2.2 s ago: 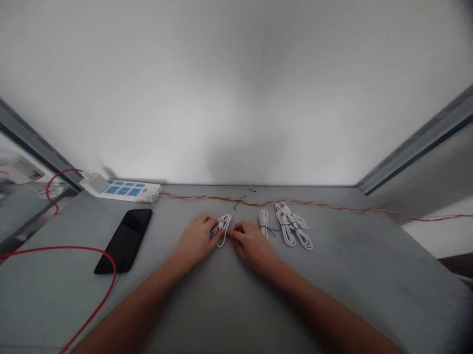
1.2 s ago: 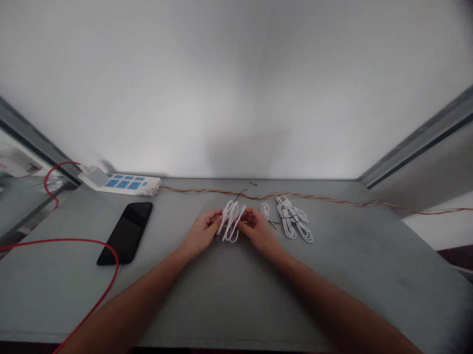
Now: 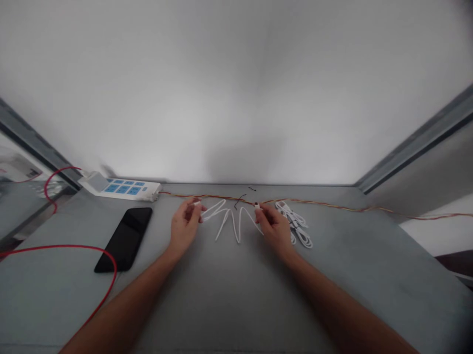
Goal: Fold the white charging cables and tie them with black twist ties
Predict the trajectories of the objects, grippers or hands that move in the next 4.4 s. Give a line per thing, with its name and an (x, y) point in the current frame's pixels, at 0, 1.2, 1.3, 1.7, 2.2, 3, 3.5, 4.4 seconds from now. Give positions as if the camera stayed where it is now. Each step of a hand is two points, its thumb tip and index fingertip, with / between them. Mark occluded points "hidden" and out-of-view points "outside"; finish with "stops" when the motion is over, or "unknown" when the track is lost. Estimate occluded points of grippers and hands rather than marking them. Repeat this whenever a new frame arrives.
white charging cable: (228, 218) (230, 223) (231, 224) (231, 228) (231, 225) (228, 228) (229, 232) (228, 213)
left hand: (201, 204)/(200, 201) (218, 226)/(220, 215) (216, 223)/(220, 216) (216, 223)/(221, 222) (219, 227)/(212, 225) (212, 223)/(214, 221) (209, 217)/(207, 204) (203, 213)/(207, 207)
right hand: (256, 209)/(253, 207) (250, 219)/(247, 216) (250, 219)/(247, 215) (252, 215)/(249, 213) (247, 217)/(245, 215) (243, 217)/(245, 226) (251, 207)/(248, 207) (260, 211)/(258, 207)

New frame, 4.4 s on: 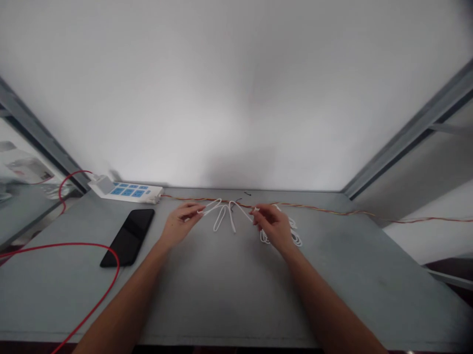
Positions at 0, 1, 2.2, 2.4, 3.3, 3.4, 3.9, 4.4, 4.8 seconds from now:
white charging cable: (225, 213) (226, 216) (225, 217) (225, 217) (224, 217) (224, 218) (222, 230) (227, 230) (230, 226)
left hand: (203, 213)/(206, 208) (211, 226)/(212, 225) (210, 226)/(212, 224) (211, 226)/(212, 225) (211, 221)/(212, 222) (210, 218)/(210, 223) (210, 227)/(204, 227) (216, 218)/(209, 224) (220, 227)/(208, 226)
right hand: (254, 211)/(252, 208) (241, 227)/(239, 226) (241, 227)/(239, 227) (241, 227)/(239, 227) (241, 222)/(239, 225) (243, 219)/(240, 223) (229, 242)/(237, 233) (229, 231)/(242, 225) (230, 229)/(244, 223)

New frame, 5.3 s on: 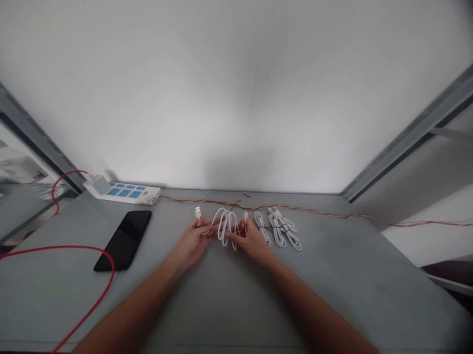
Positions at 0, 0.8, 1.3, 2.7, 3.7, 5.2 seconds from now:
white charging cable: (225, 226) (226, 221) (229, 224) (226, 216) (226, 216) (224, 238)
left hand: (214, 225)/(201, 226) (221, 227)/(204, 226) (223, 226)/(217, 226) (216, 221)/(213, 215) (217, 221)/(210, 220) (217, 232)/(226, 228)
right hand: (225, 233)/(241, 229) (231, 226)/(248, 225) (228, 231)/(244, 226) (235, 224)/(247, 220) (235, 225)/(245, 220) (224, 232)/(222, 244)

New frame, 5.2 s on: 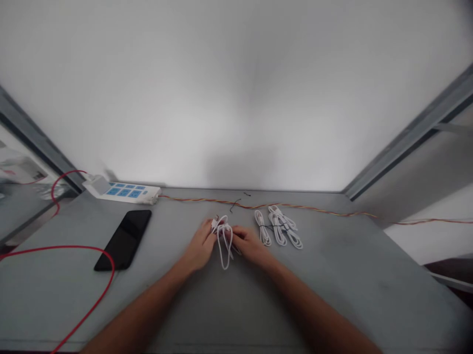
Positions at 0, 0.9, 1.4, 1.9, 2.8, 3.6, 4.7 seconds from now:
white charging cable: (224, 237) (222, 234) (227, 238) (234, 230) (221, 223) stops
black twist tie: (234, 204) (234, 204) (234, 204) (234, 204) (234, 204) (235, 216) (222, 222)
left hand: (217, 232)/(226, 227) (229, 241)/(231, 236) (224, 247)/(225, 238) (229, 233)/(238, 231) (221, 230)/(224, 230) (223, 226)/(222, 240) (222, 223)/(224, 224)
right hand: (224, 231)/(222, 243) (224, 232)/(221, 234) (222, 238)/(223, 234) (229, 226)/(228, 222) (225, 232)/(226, 214) (238, 225)/(239, 226) (225, 231)/(228, 233)

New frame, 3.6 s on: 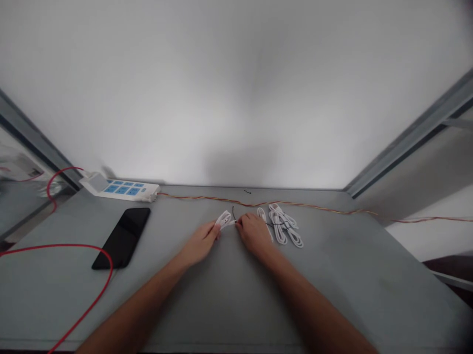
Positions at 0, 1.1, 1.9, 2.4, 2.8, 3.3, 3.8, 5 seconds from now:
black twist tie: (234, 214) (222, 220) (224, 222) (224, 224) (225, 227) (226, 228) stops
left hand: (223, 224)/(222, 238) (221, 221)/(224, 222) (225, 222)/(229, 221) (219, 223)/(222, 226) (223, 230)/(229, 224) (224, 232)/(230, 222) (218, 238)/(233, 220) (226, 232)/(227, 237)
right hand: (237, 223)/(238, 224) (225, 229)/(228, 231) (224, 229)/(224, 236) (221, 233)/(224, 247) (222, 228)/(224, 240) (224, 226)/(224, 236) (228, 225)/(229, 228) (229, 228)/(227, 237)

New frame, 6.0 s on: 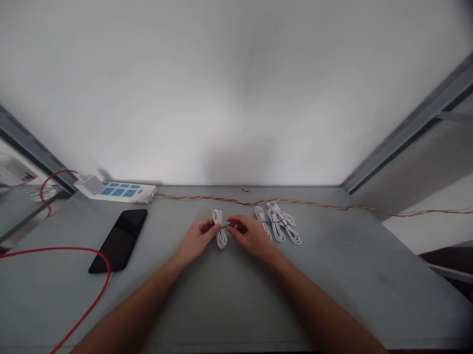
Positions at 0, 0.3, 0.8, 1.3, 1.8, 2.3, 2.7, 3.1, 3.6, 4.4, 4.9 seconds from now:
white charging cable: (220, 228) (219, 229) (219, 227) (218, 227) (221, 230) (201, 223) (202, 219) (202, 219) (201, 218) (198, 220) (186, 227)
black twist tie: (225, 226) (224, 226) (225, 225) (223, 225) (223, 229) (223, 221) (227, 219) (225, 221) (223, 223) (248, 199) (248, 199)
white charging cable: (262, 221) (262, 221) (262, 221) (262, 221) (262, 221) (262, 221) (262, 221) (262, 221) (262, 221) (263, 224) (246, 223)
left hand: (223, 224)/(225, 228) (224, 225)/(225, 228) (222, 222)/(225, 228) (223, 222)/(224, 225) (221, 225)/(227, 226) (215, 220)/(213, 223) (220, 223)/(213, 222) (219, 223)/(214, 227) (217, 221)/(211, 226) (203, 222)/(200, 211) (216, 224)/(218, 216)
right hand: (227, 228)/(224, 223) (228, 226)/(226, 228) (228, 223)/(230, 231) (227, 225)/(226, 225) (226, 228)/(223, 229) (233, 225)/(232, 227) (233, 221)/(234, 223) (232, 223)/(231, 221) (232, 223)/(228, 226) (263, 206)/(260, 201) (242, 217)/(241, 211)

